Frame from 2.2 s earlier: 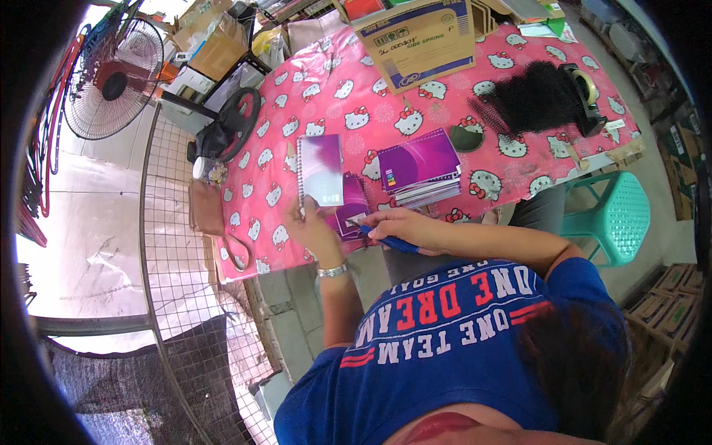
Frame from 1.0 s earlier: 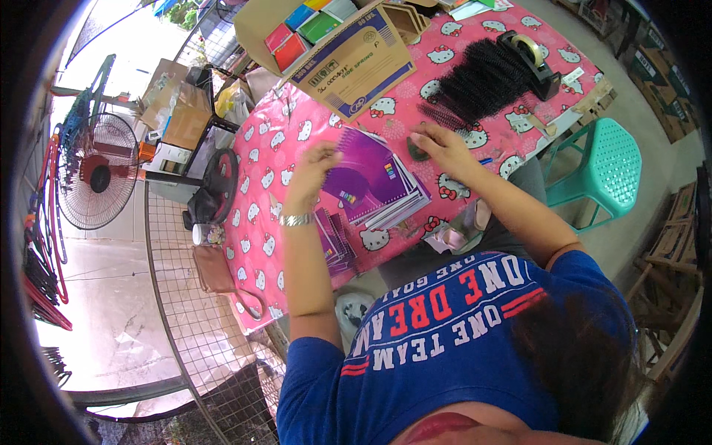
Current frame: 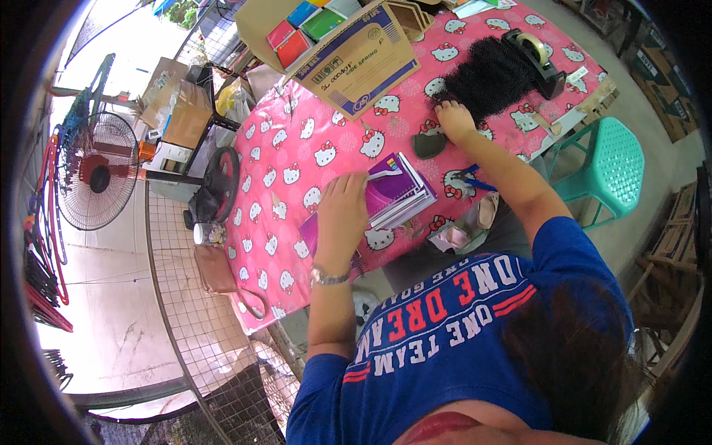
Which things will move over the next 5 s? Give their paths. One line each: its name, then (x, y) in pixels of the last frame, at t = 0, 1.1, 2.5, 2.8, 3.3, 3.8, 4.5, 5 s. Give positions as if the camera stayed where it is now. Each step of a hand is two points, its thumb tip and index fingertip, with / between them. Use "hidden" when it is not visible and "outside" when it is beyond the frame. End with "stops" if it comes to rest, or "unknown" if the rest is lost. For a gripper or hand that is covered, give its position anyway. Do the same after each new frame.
dark green rubber pad: (428, 145) hidden (403, 145) (390, 142) (392, 131) (403, 113) (372, 151) (361, 137)
black spiral coil: (443, 107) (421, 161) (438, 164) (431, 164) (433, 162) (426, 155) (394, 158) (380, 163)
left hand: (365, 185)/(365, 177) (382, 177)/(377, 167) (390, 178)/(372, 172) (389, 180)/(369, 171) (384, 176)/(365, 164) (384, 169)/(373, 157) (361, 178)/(351, 170) (360, 178)/(351, 169)
right hand: (441, 115)/(441, 112) (410, 170)/(394, 158) (429, 116)/(386, 132) (402, 148)/(380, 139) (407, 102)/(366, 122) (419, 91)/(386, 99) (388, 117)/(355, 127) (377, 115)/(342, 125)

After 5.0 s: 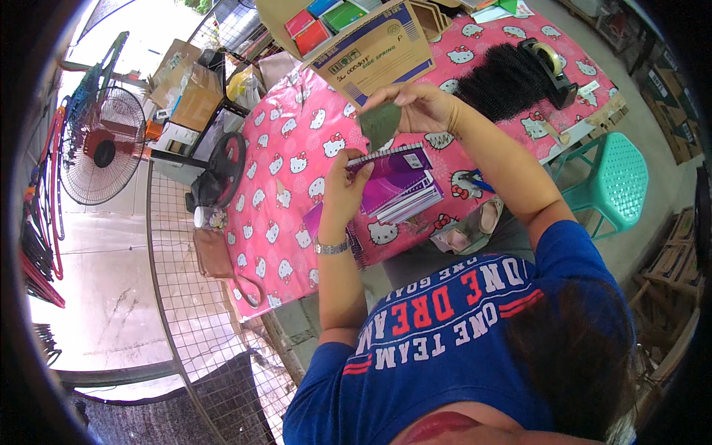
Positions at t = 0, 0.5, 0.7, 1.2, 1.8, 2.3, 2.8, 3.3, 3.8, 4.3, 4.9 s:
blue-handled pliers: (476, 180) (476, 180) (476, 180) (476, 180) (476, 180) (479, 166) (386, 192) (371, 195) (481, 162) (486, 180) (486, 180)
dark green rubber pad: (379, 123) (378, 101) (381, 108) (374, 144) (440, 147) stops
purple notebook: (390, 174) (391, 173) (394, 162) (394, 171) (390, 167) (377, 152) (380, 152) (383, 150) (309, 228) (330, 232) (324, 227)
black spiral coil: (395, 151) (392, 152) (388, 144) (386, 154) (385, 148) (367, 144) (370, 145) (372, 146) (305, 221) (348, 226) (342, 219)
left hand: (372, 166)/(364, 157) (370, 163)/(366, 155) (371, 158)/(364, 148) (373, 169)/(355, 155) (361, 170)/(353, 168) (363, 164)/(357, 171) (358, 167)/(353, 167) (359, 181)/(355, 172) (284, 203)/(281, 196) (312, 224)/(307, 227) (313, 219)/(314, 218)
right hand: (396, 104)/(360, 110) (396, 81)/(384, 95) (399, 92)/(390, 99) (390, 138)/(381, 139) (460, 183)/(455, 159) (474, 163)/(472, 145) (390, 196)/(380, 170) (378, 198)/(373, 180) (473, 169)/(475, 156) (371, 256)/(373, 235) (341, 236)/(347, 222)

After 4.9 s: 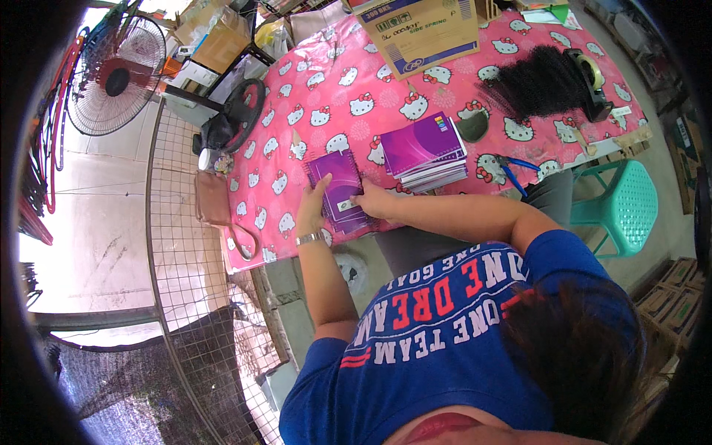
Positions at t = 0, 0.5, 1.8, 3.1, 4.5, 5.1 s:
purple notebook: (336, 186) (356, 140) (437, 125) (305, 218) (293, 224) (293, 224)
stack of purple spiral notebooks: (359, 204) (359, 204) (359, 204) (358, 194) (428, 117) (380, 123)
black spiral coil: (356, 181) (388, 108) (462, 114) hidden hidden hidden
left hand: (327, 175)/(326, 176) (353, 150)/(336, 120) (450, 134)/(407, 98) (301, 185)/(294, 183) (420, 131)/(398, 112) (380, 145)/(358, 121)
right hand: (352, 198)/(359, 186) (367, 160)/(376, 80) (433, 150)/(440, 79) (373, 195)/(383, 189) (441, 143)/(443, 78) (425, 145)/(409, 73)

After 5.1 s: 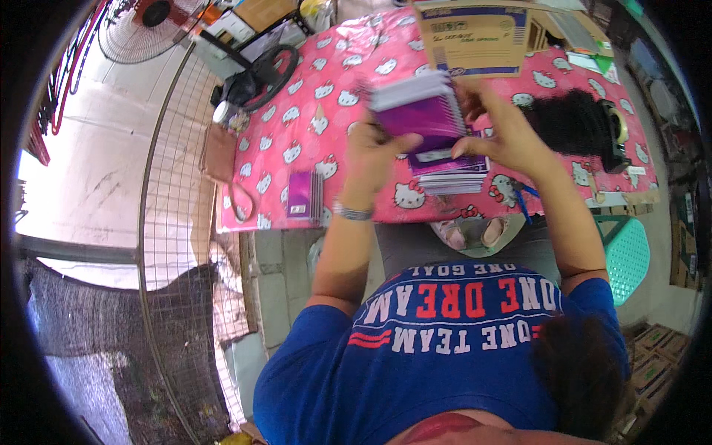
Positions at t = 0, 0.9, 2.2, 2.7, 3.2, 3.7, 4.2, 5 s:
stack of purple spiral notebooks: (418, 117) (297, 195) (306, 193) stops
purple notebook: (445, 162) (445, 162) (445, 162) (445, 162) (445, 162) (446, 147) (456, 150) (458, 153)
black spiral coil: hidden hidden hidden hidden (531, 125) (551, 115) (498, 148) (488, 158)
left hand: (413, 138)/(396, 110) (288, 188)/(281, 183) (323, 226)/(303, 235) (322, 221)/(316, 225) (370, 212)/(362, 207) (436, 172)/(450, 157) (451, 150)/(450, 137) (449, 156)/(458, 138)
right hand: (457, 150)/(461, 77) (532, 132)/(542, 97) (543, 134)/(550, 121) (529, 138)/(540, 131) (532, 136)/(533, 131) (551, 126)/(549, 117) (490, 154)/(482, 135) (482, 165)/(480, 127)

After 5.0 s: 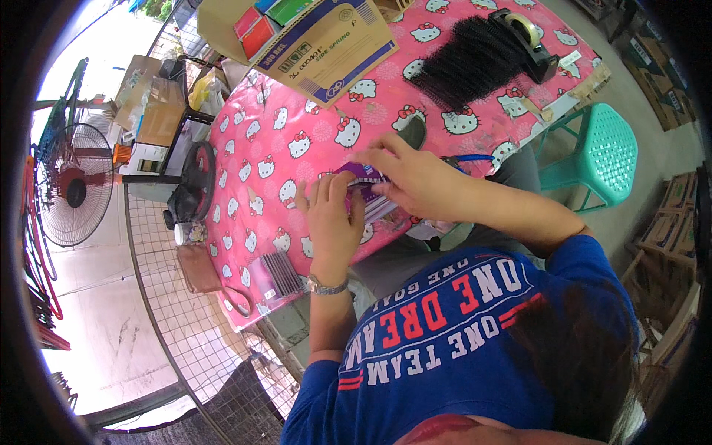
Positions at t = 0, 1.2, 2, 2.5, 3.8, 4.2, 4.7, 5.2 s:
blue-handled pliers: (467, 160) (467, 160) (467, 160) (467, 160) hidden (466, 174) (350, 215) (332, 220)
dark green rubber pad: (412, 132) (380, 151) (347, 158) (337, 144) (416, 126) stops
purple notebook: (360, 185) (360, 187) (353, 188) (355, 186) (340, 188) (342, 160) (350, 164) (319, 165)
black spiral coil: (384, 178) (415, 167) (399, 157) (376, 167) (321, 180) (325, 149) (340, 150) (307, 162)
left hand: (354, 193)/(351, 172) (358, 185)/(345, 172) (341, 181)/(328, 175) (340, 181)/(324, 172) (326, 179)/(311, 176) (311, 176)/(314, 175) (322, 185)/(314, 178) (303, 200)/(296, 201)
right hand: (383, 188)/(358, 155) (390, 168)/(355, 158) (352, 155)/(340, 158) (347, 158)/(330, 154) (346, 165)/(341, 152) (456, 175)/(453, 153) (359, 218)/(343, 191) (347, 213)/(341, 197)

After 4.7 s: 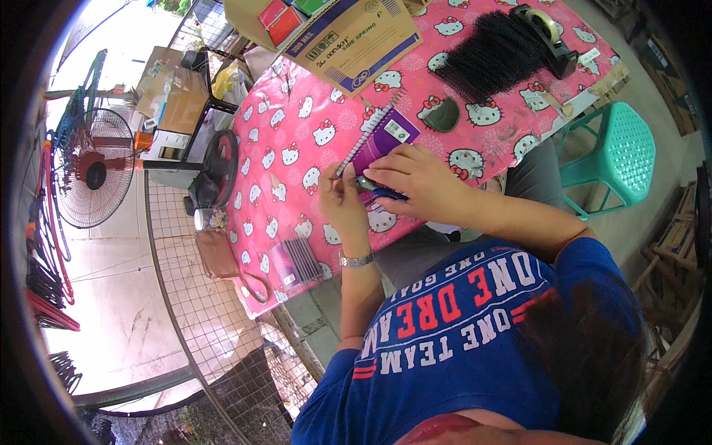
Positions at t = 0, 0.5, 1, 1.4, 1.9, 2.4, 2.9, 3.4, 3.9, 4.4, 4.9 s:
blue-handled pliers: (380, 189) (364, 192) (485, 154) stops
dark green rubber pad: (442, 115) (442, 115) (442, 115) (442, 115) (442, 115) (442, 115) (442, 115) (387, 115) (398, 133) (367, 132) (366, 132)
purple notebook: (378, 146) (348, 147) (335, 220) (331, 212) (331, 212) (331, 212) (331, 212) (331, 212) (331, 212) hidden hidden
purple notebook: (387, 157) (387, 157) (387, 157) (384, 164) (390, 157) (391, 161) (390, 170) (378, 173) (386, 170) (382, 167) (381, 166)
black spiral coil: (367, 136) (334, 147) hidden hidden hidden hidden hidden hidden hidden hidden hidden
black spiral coil: hidden hidden hidden (444, 72) (419, 131) (417, 151) (420, 169) (428, 168) (441, 150) (426, 144) (404, 145)
left hand: (349, 169)/(341, 162) (329, 184)/(322, 185) (329, 217)/(319, 216) (397, 195)/(398, 180) (390, 156)/(377, 149) (393, 162)/(380, 156) (386, 175)/(380, 164) (381, 176)/(359, 165) (373, 167)/(359, 156) (364, 168)/(356, 162) (361, 166)/(350, 156)
right hand: (385, 202)/(370, 174) (373, 196)/(367, 181) (453, 117)/(454, 112) (447, 80)/(446, 77) (409, 136)/(401, 125) (410, 155)/(395, 148) (398, 139)/(390, 126) (385, 111)/(371, 107) (404, 124)/(379, 129) (387, 138)/(368, 136) (372, 127)/(356, 132)

